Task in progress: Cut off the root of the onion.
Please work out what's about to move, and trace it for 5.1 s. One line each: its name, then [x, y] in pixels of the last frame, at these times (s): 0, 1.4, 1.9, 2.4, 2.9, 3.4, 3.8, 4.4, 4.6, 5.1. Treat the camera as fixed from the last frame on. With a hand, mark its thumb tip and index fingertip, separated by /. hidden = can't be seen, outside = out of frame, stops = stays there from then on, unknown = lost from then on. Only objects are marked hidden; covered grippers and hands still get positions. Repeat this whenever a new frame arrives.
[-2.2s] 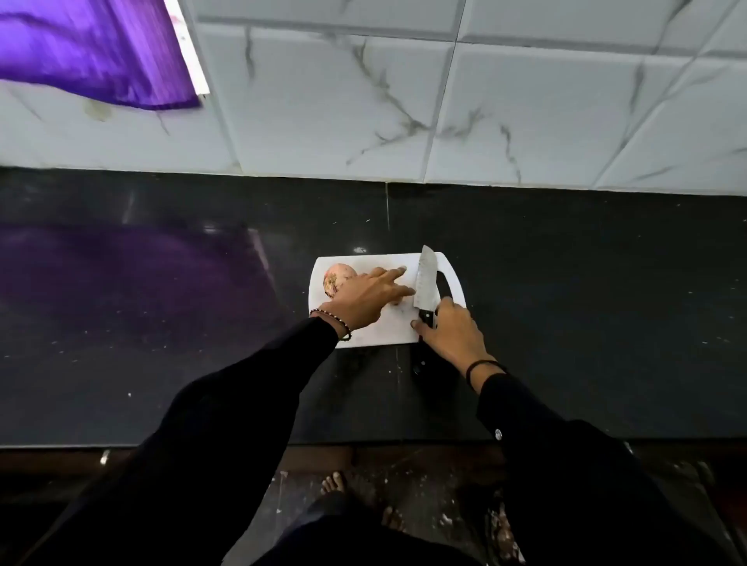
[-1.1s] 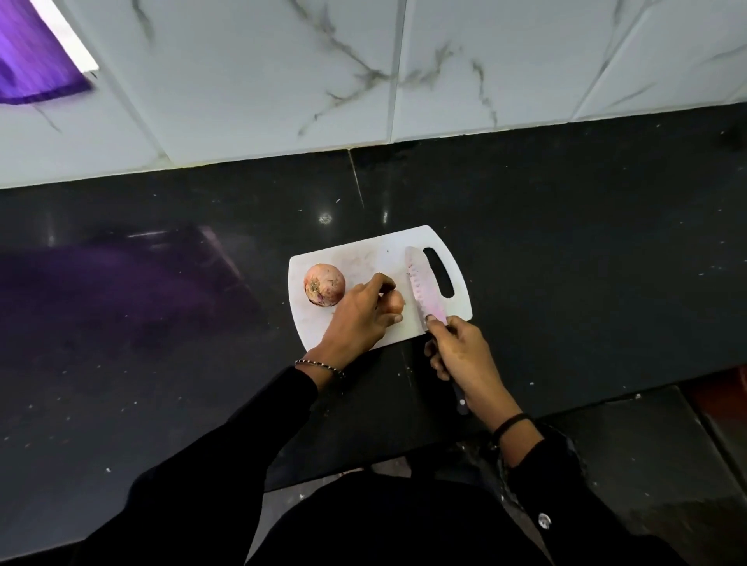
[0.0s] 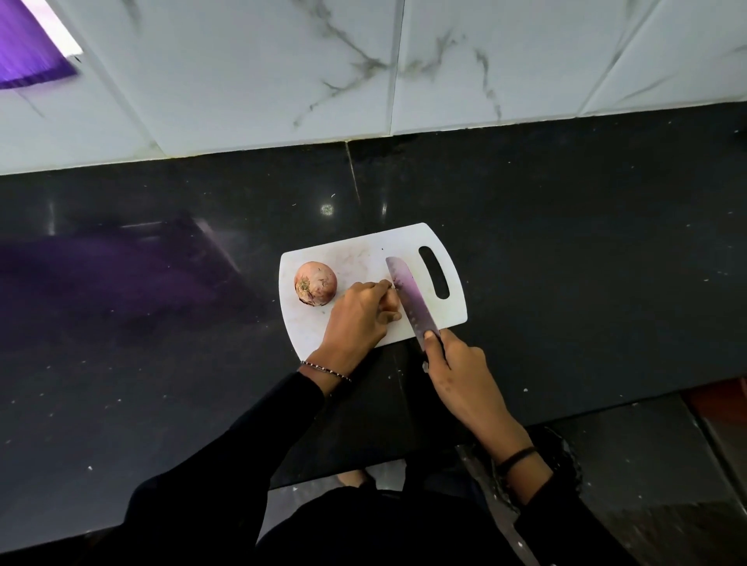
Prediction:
kitchen knife with black handle: [424, 328] [410, 315] [407, 310] [407, 320] [412, 323] [433, 320] [432, 318] [412, 322] [416, 321] [408, 324]
right hand: [429, 332]/[424, 351] [405, 325]/[411, 332] [406, 325]/[409, 328] [410, 341]/[411, 342] [413, 337]/[418, 340] [433, 326]/[434, 343] [431, 328]/[430, 345] [412, 331]/[411, 349] [415, 332]/[413, 349] [409, 336]/[408, 351]

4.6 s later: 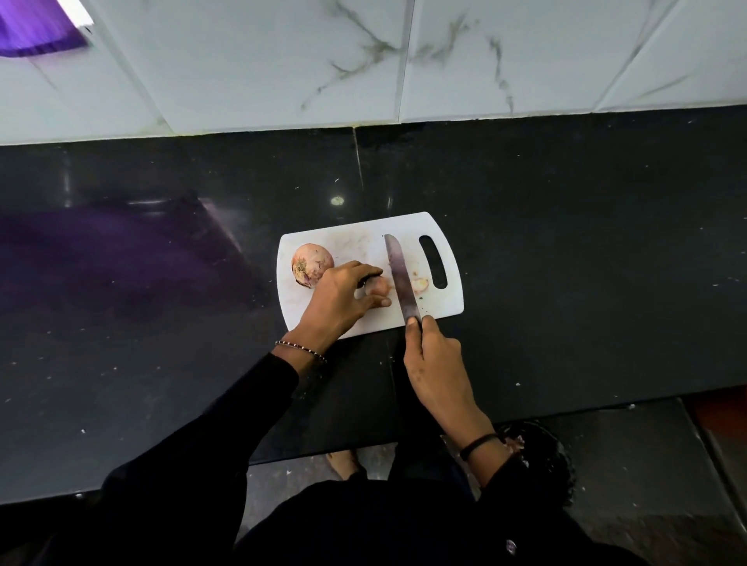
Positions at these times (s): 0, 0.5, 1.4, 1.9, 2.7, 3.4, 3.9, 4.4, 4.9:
kitchen knife with black handle: [410, 308] [401, 311] [389, 284] [391, 291] [392, 294] [393, 294] [393, 300] [400, 302] [398, 308]
small onion: [377, 287] [375, 289] [374, 287] [375, 285] [374, 286] [375, 286] [375, 286] [372, 289] [363, 295]
left hand: [389, 301]/[379, 270] [381, 304]/[372, 277] [372, 297]/[370, 277] [381, 296]/[373, 274] [380, 297]/[373, 275] [379, 297]/[373, 275] [378, 298]/[373, 278] [372, 303]/[367, 279] [368, 309]/[360, 281]
right hand: [408, 318]/[405, 335] [401, 322]/[400, 337] [384, 300]/[388, 296] [388, 307]/[392, 307] [389, 309]/[392, 311] [388, 308]/[392, 314] [390, 309]/[392, 319] [397, 310]/[397, 322] [399, 318]/[396, 332]

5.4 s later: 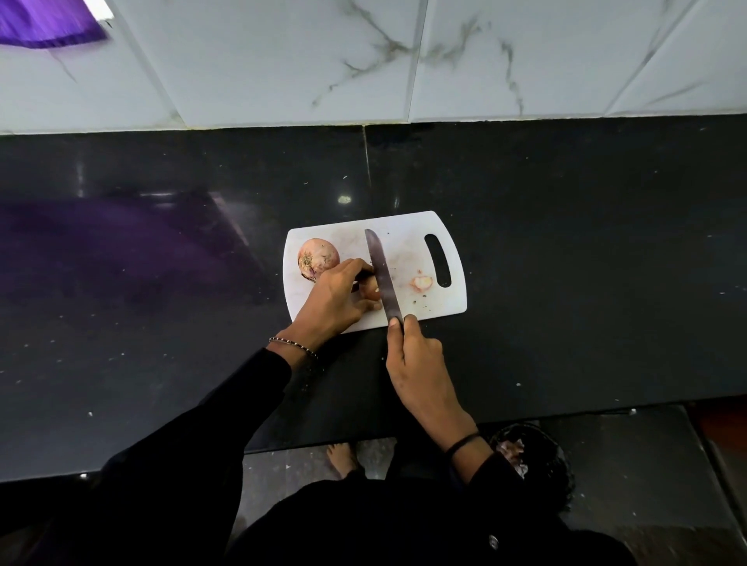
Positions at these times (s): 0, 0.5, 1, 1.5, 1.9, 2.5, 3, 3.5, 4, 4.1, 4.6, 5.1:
kitchen knife with black handle: [391, 306] [396, 310] [409, 308] [401, 309] [407, 306] [408, 310] [402, 296] [397, 292] [400, 301] stops
left hand: [374, 301]/[371, 275] [379, 305]/[370, 275] [378, 310]/[368, 279] [383, 307]/[377, 274] [392, 304]/[384, 271] [383, 300]/[378, 273] [380, 298]/[376, 278] [379, 297]/[379, 275] [384, 309]/[374, 282] [388, 310]/[374, 283] [385, 307]/[379, 277] [390, 317]/[382, 287]
right hand: [390, 319]/[390, 336] [394, 323]/[395, 340] [408, 320]/[405, 335] [403, 320]/[398, 337] [408, 317]/[404, 334] [411, 316]/[406, 333] [399, 304]/[401, 318] [393, 306]/[395, 315] [400, 312]/[400, 330] stops

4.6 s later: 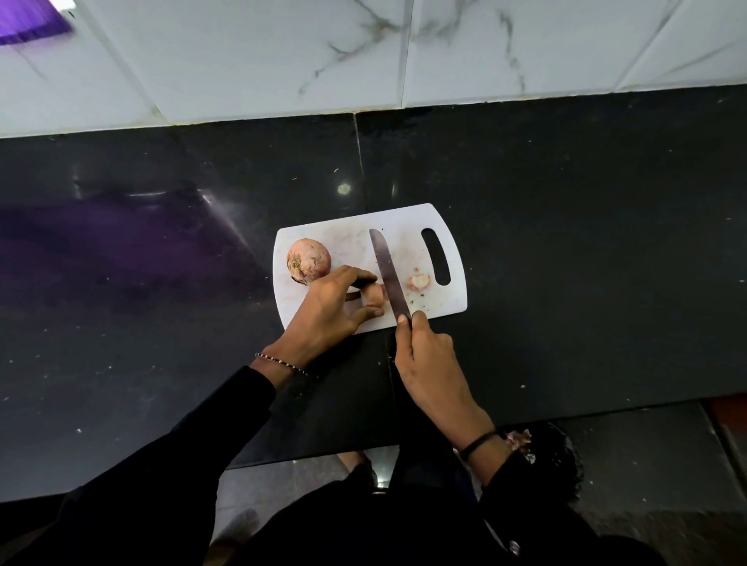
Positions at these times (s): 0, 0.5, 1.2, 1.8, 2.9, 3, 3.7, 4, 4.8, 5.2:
kitchen knife with black handle: [399, 306] [396, 308] [383, 306] [387, 304] [383, 317] [397, 314] [478, 339] [415, 341] [417, 375] [473, 359]
small onion: [372, 295] [373, 300] [368, 299] [372, 301] [348, 301] [351, 299] [384, 300] [382, 298] [375, 291] [386, 299]
pale onion end slice: [420, 281] [420, 281] [420, 281] [420, 281] [420, 281] [420, 281] [499, 298] stops
brownish onion root end: hidden hidden hidden hidden [391, 288] [406, 286] [501, 321] stops
left hand: [380, 309]/[374, 277] [386, 320]/[377, 288] [367, 312]/[370, 296] [379, 319]/[371, 299] [360, 317]/[342, 285] [362, 316]/[345, 284] [393, 318]/[381, 286] [391, 317]/[379, 285] [387, 305]/[369, 279] [395, 313]/[380, 286]
right hand: [398, 318]/[398, 334] [395, 321]/[398, 335] [382, 326]/[388, 326] [385, 324]/[389, 327] [381, 325]/[390, 334] [394, 321]/[402, 328] [475, 350]/[475, 362] [413, 352]/[419, 361] [420, 393]/[432, 404] [475, 370]/[481, 384]

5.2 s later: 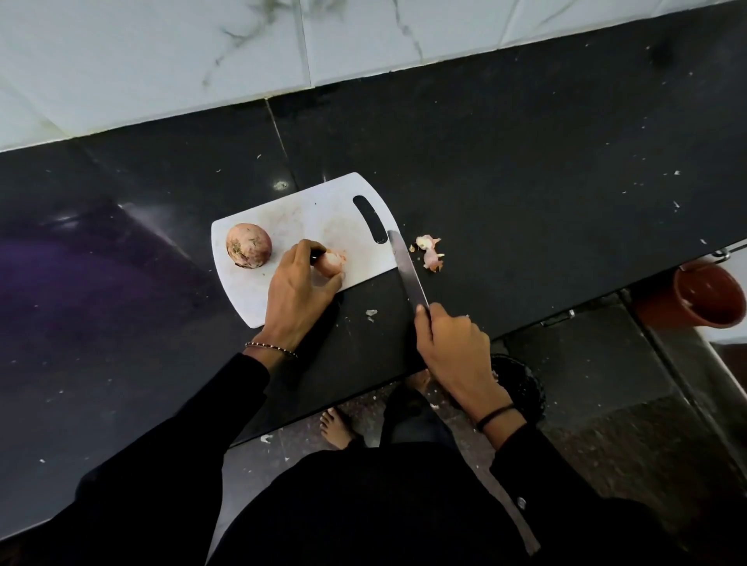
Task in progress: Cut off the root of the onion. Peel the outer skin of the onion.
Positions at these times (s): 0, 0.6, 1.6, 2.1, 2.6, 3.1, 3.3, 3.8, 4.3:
kitchen knife with black handle: [418, 300] [353, 277] stops
small onion: [329, 264] [314, 250] [385, 249] [429, 248] [440, 246] [443, 250] [440, 250] [450, 245] [438, 230]
left hand: [341, 275]/[321, 253] [328, 259]/[305, 240] [398, 262]/[379, 239] [438, 264]/[423, 232] [455, 255]/[441, 231] [452, 261]/[443, 234] [453, 258]/[438, 232] [462, 252]/[440, 233] [427, 222]/[442, 232]
right hand: [421, 308]/[429, 320] [355, 281]/[364, 285] [411, 265]/[413, 252] [446, 229]/[441, 234] [454, 235]/[448, 234] [461, 235]/[456, 235] [468, 231]/[464, 232] [466, 234]/[458, 228] [460, 225]/[456, 220]

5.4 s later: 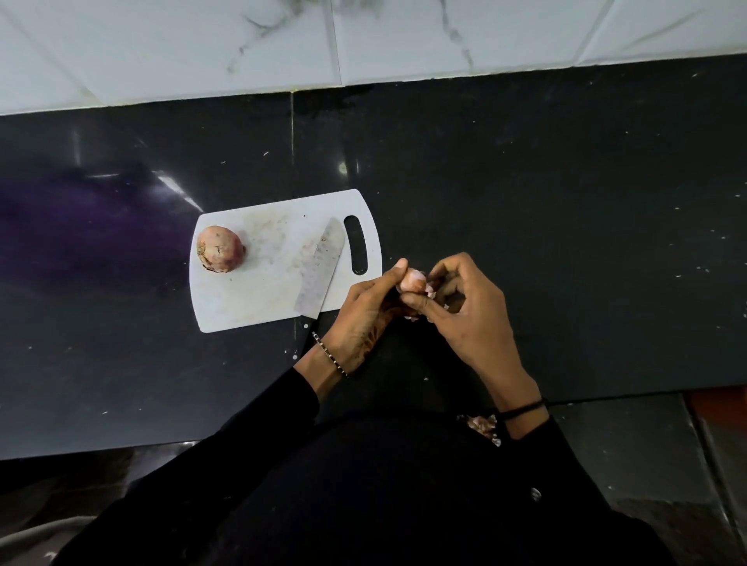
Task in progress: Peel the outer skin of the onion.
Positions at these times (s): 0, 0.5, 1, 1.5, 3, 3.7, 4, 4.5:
small onion: [412, 282] [412, 284] [404, 288] [407, 299] [398, 296] [397, 289] [400, 285] [405, 290]
left hand: [404, 264]/[427, 284] [404, 272]/[420, 284] [395, 273]/[418, 296] [403, 279]/[422, 303] [399, 271]/[412, 299] [394, 269]/[405, 295] [393, 266]/[410, 284] [406, 270]/[420, 294]
right hand: [404, 297]/[427, 279] [410, 290]/[417, 282] [416, 304]/[421, 296] [397, 317]/[415, 294] [413, 298]/[409, 286] [404, 322]/[415, 310] [418, 312]/[432, 303] [415, 300]/[416, 290]

